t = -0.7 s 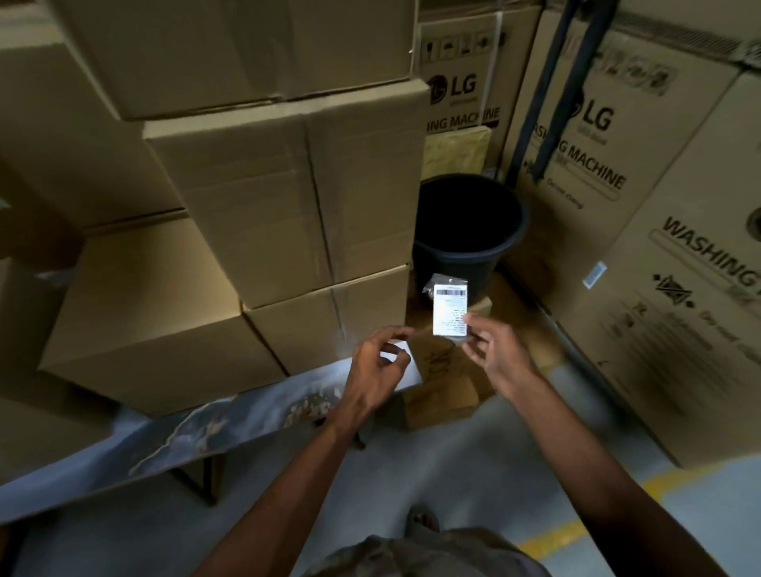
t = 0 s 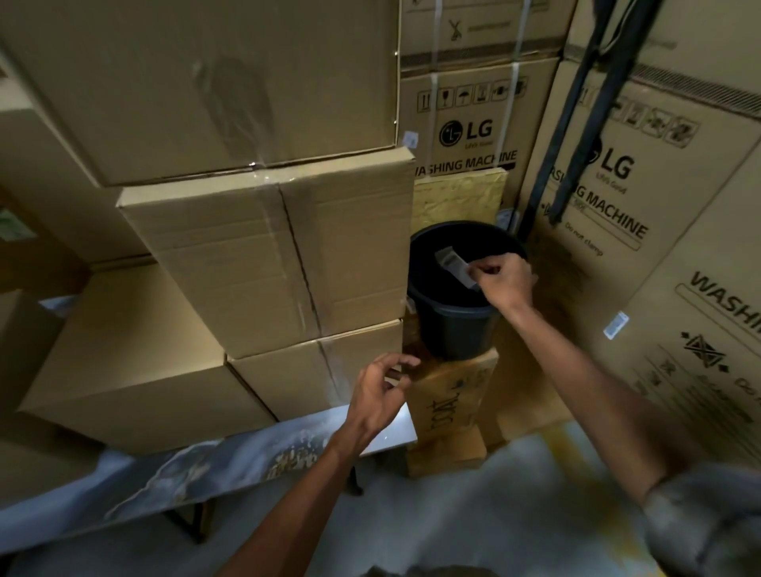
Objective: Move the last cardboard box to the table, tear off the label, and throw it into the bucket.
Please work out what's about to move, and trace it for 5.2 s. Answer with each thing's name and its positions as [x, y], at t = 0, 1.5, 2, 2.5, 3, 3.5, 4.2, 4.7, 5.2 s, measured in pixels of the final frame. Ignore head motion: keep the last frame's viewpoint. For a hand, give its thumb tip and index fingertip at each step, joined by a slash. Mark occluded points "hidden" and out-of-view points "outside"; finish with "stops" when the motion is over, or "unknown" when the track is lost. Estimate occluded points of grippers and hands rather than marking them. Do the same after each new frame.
small plain taped cardboard box: [24, 416] [24, 416] [24, 416] [32, 393] [45, 388] outside outside outside [89, 226]
left hand: [403, 380]/[419, 364] [75, 509]/[86, 491] outside outside outside outside outside outside outside
right hand: [470, 266]/[472, 265] [105, 471]/[95, 488] outside outside outside outside outside outside outside

